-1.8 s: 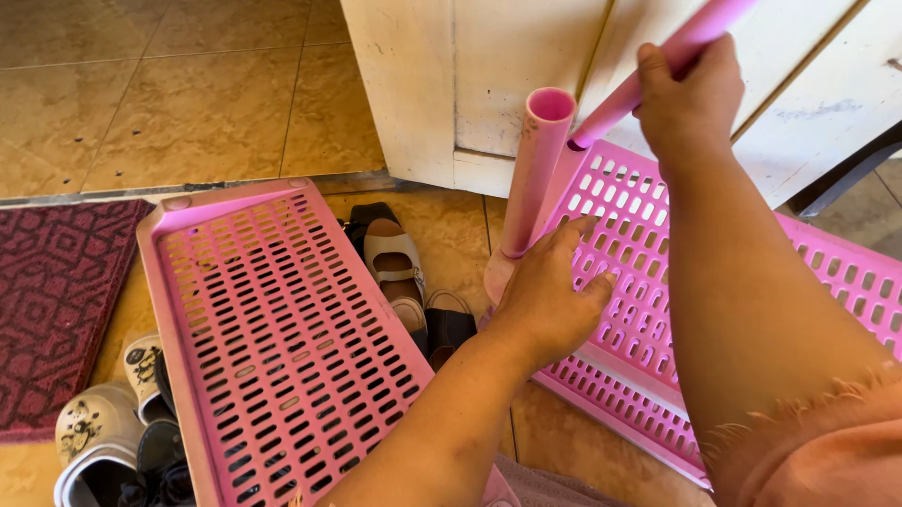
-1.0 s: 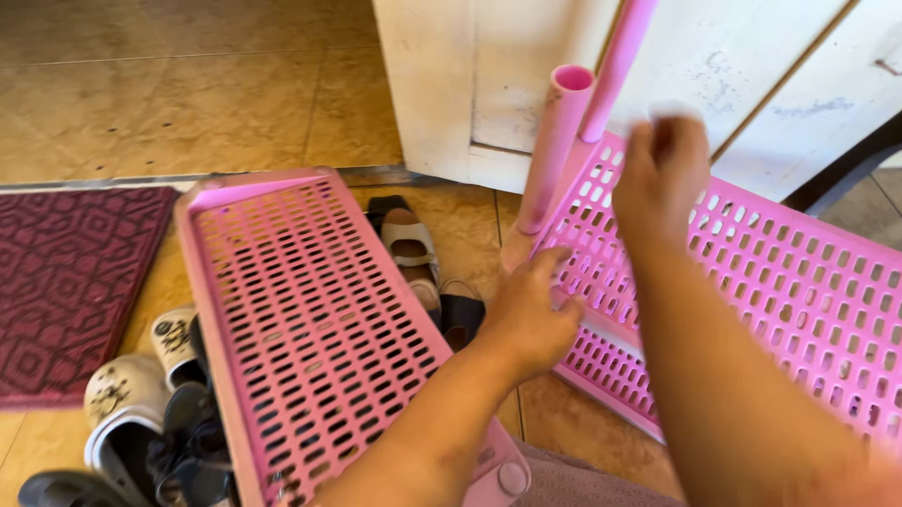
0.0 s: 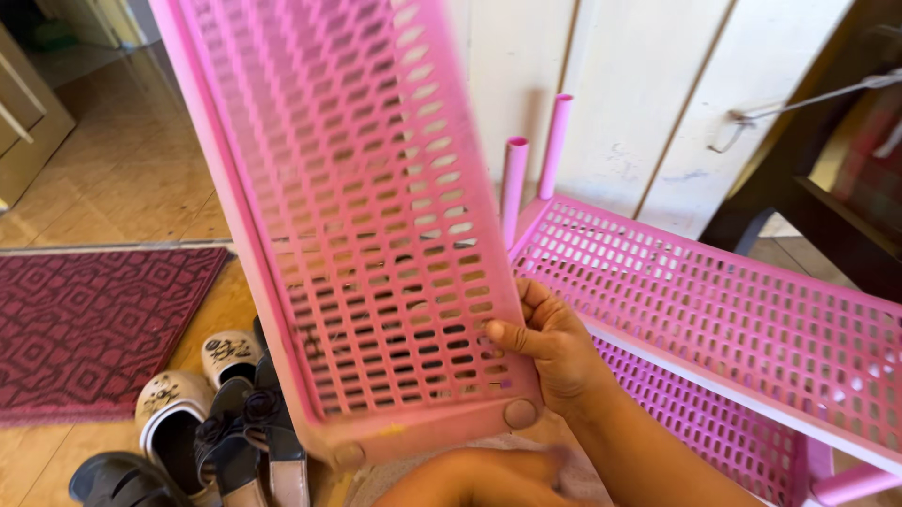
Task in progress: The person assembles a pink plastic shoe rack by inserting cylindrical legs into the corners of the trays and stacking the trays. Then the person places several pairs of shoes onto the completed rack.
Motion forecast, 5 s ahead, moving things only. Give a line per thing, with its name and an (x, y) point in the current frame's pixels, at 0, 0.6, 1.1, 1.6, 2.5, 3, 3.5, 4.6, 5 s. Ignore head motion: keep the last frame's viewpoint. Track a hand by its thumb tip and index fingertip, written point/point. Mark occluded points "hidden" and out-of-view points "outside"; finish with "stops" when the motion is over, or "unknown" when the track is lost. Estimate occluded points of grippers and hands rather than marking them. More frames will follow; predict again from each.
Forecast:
pink perforated plastic tray: (359, 211) (665, 168) (851, 182) (859, 149) (832, 163) (770, 224) (792, 220) (831, 226) (776, 264)
left hand: outside (435, 346)/(445, 332) (557, 241)/(556, 212) (720, 198)/(713, 183) (672, 241)/(668, 219) (665, 275)/(652, 257) unknown
right hand: (491, 328)/(487, 297) (635, 313)/(639, 249) (819, 261)/(830, 231) outside outside outside outside outside outside

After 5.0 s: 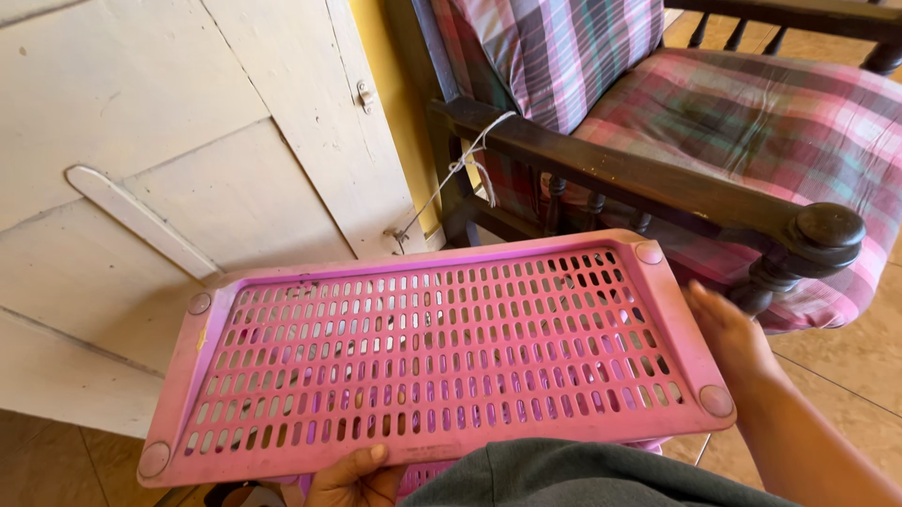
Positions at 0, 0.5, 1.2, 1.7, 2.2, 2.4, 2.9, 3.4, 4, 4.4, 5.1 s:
pink perforated plastic tray: (430, 359) (426, 355) (424, 351) (420, 352) (424, 352) (403, 362) (426, 360) (434, 372) (424, 360) (428, 358) (405, 360)
left hand: (375, 451)/(355, 399) (370, 453)/(351, 400) (371, 437)/(356, 393) (374, 436)/(373, 403) (356, 425)/(364, 405) (338, 431)/(343, 401) (340, 421)/(332, 386) (354, 441)/(341, 409) (360, 434)/(341, 395) (368, 425)/(368, 395) (355, 436)/(355, 424)
right hand: (699, 289)/(653, 294) (637, 232)/(619, 253) (633, 227)/(616, 253) (598, 303)/(657, 258) (605, 307)/(636, 281) (610, 279)/(596, 281) (624, 266)/(598, 275) (596, 267)/(580, 273) (640, 338)/(640, 317) (650, 416)/(626, 362) (655, 391)/(639, 362)

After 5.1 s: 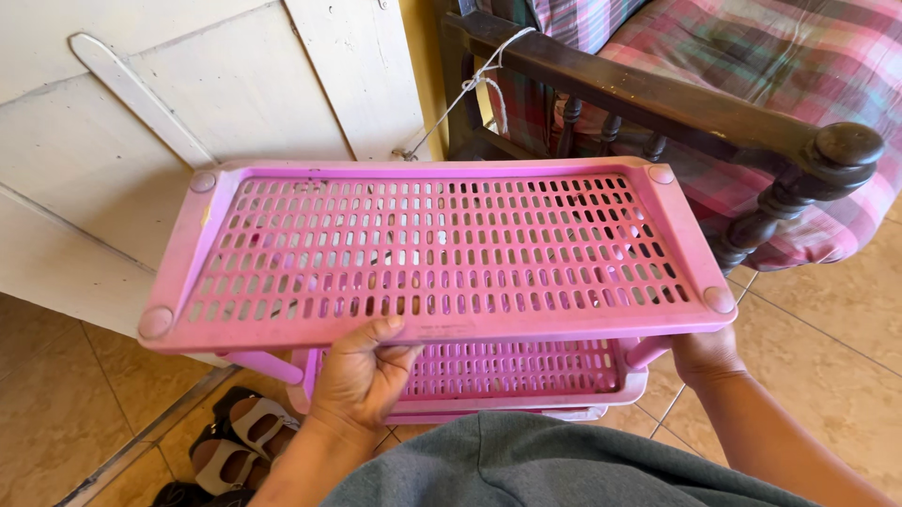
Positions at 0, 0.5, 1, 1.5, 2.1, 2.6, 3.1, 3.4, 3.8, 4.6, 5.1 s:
pink perforated plastic tray: (437, 253) (443, 302) (435, 263) (463, 253) (464, 259) (461, 249) (338, 233) (274, 215) (393, 192) (428, 202) (384, 255)
left hand: (389, 321)/(388, 312) (413, 376)/(415, 347) (391, 335)/(382, 311) (393, 311)/(383, 289) (453, 319)/(450, 291) (454, 308)/(453, 286) (355, 332)/(343, 290) (261, 322)/(262, 271) (306, 257)/(311, 209) (373, 332)/(392, 313) (338, 344)/(330, 337)
right hand: (677, 280)/(659, 262) (706, 268)/(683, 251) (665, 259)/(649, 243) (597, 193)/(586, 184) (597, 191)/(586, 180) (606, 181)/(597, 169) (655, 133)/(630, 119) (544, 158)/(527, 148) (486, 183)/(481, 161) (507, 254)/(503, 227) (677, 257)/(656, 246)

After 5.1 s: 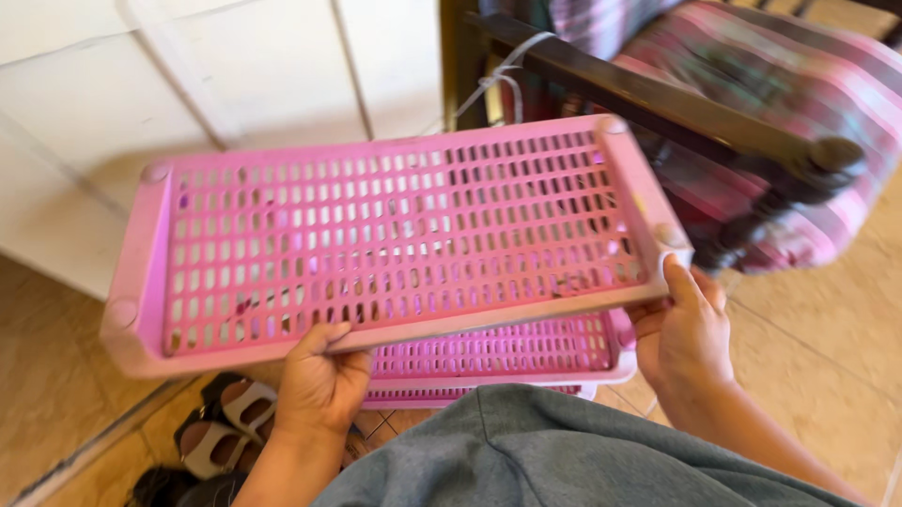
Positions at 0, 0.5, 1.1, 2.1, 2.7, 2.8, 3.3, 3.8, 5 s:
pink perforated plastic tray: (395, 239) (432, 253) (435, 255) (427, 259) (431, 249) (428, 243) (427, 264) (431, 264) (439, 269)
left hand: (339, 325)/(331, 319) (372, 330)/(360, 326) (386, 335)/(380, 318) (374, 333)/(366, 314) (374, 326)/(363, 299) (375, 327)/(363, 298) (382, 345)/(377, 319) (380, 346)/(378, 318) (378, 334)/(381, 318)
right hand: (674, 258)/(653, 248) (685, 279)/(689, 267) (690, 292)/(704, 273) (671, 282)/(700, 290) (674, 284)/(703, 291) (675, 285)/(701, 294) (675, 287)/(701, 285) (707, 191)/(670, 213) (568, 185)/(582, 161)

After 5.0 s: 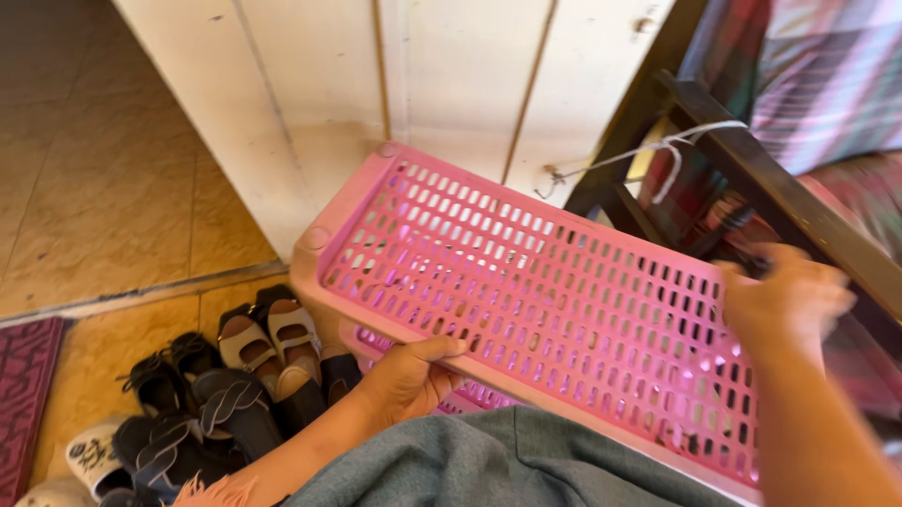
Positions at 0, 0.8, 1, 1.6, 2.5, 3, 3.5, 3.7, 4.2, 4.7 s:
pink perforated plastic tray: (543, 303) (554, 290) (545, 287) (544, 291) (552, 300) (553, 304) (556, 302) (557, 301) (558, 306) (561, 308)
left hand: (460, 338)/(466, 322) (315, 248)/(325, 243) (321, 230)/(357, 238) (309, 229)/(350, 229) (307, 223)/(349, 226) (309, 229)/(347, 234) (322, 245)/(343, 240) (322, 248)/(339, 240) (326, 246)/(343, 240) (329, 244)/(347, 241)
right hand: (713, 274)/(740, 256) (476, 354)/(445, 326) (474, 355)/(445, 322) (473, 360)/(443, 323) (464, 357)/(433, 332) (466, 358)/(433, 329) (466, 349)/(434, 320) (466, 350)/(435, 323) stops

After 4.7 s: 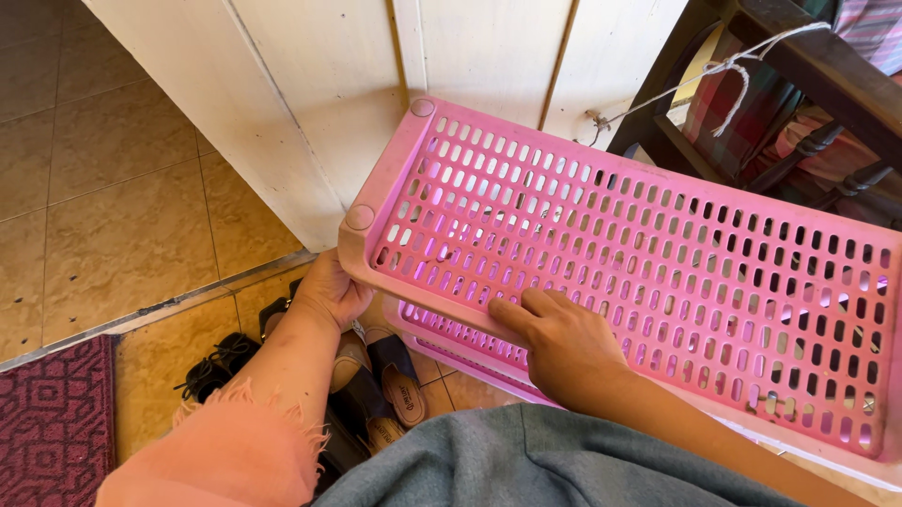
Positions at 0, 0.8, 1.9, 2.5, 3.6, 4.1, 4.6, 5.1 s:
pink perforated plastic tray: (627, 270) (621, 265) (623, 267) (614, 261) (655, 281) stops
left hand: (361, 233)/(378, 227) (360, 234)/(373, 217) (430, 100)/(443, 121) (433, 112)/(442, 130) (506, 264)/(492, 214) (506, 273)/(491, 224) (353, 466)/(341, 427) (344, 494)/(331, 475)
right hand: (535, 335)/(495, 309) (539, 329)/(497, 302) (546, 334)/(502, 303) (544, 331)/(507, 307) (527, 339)/(509, 311) (536, 337)/(507, 299) (410, 437)/(408, 416) (422, 433)/(428, 416)

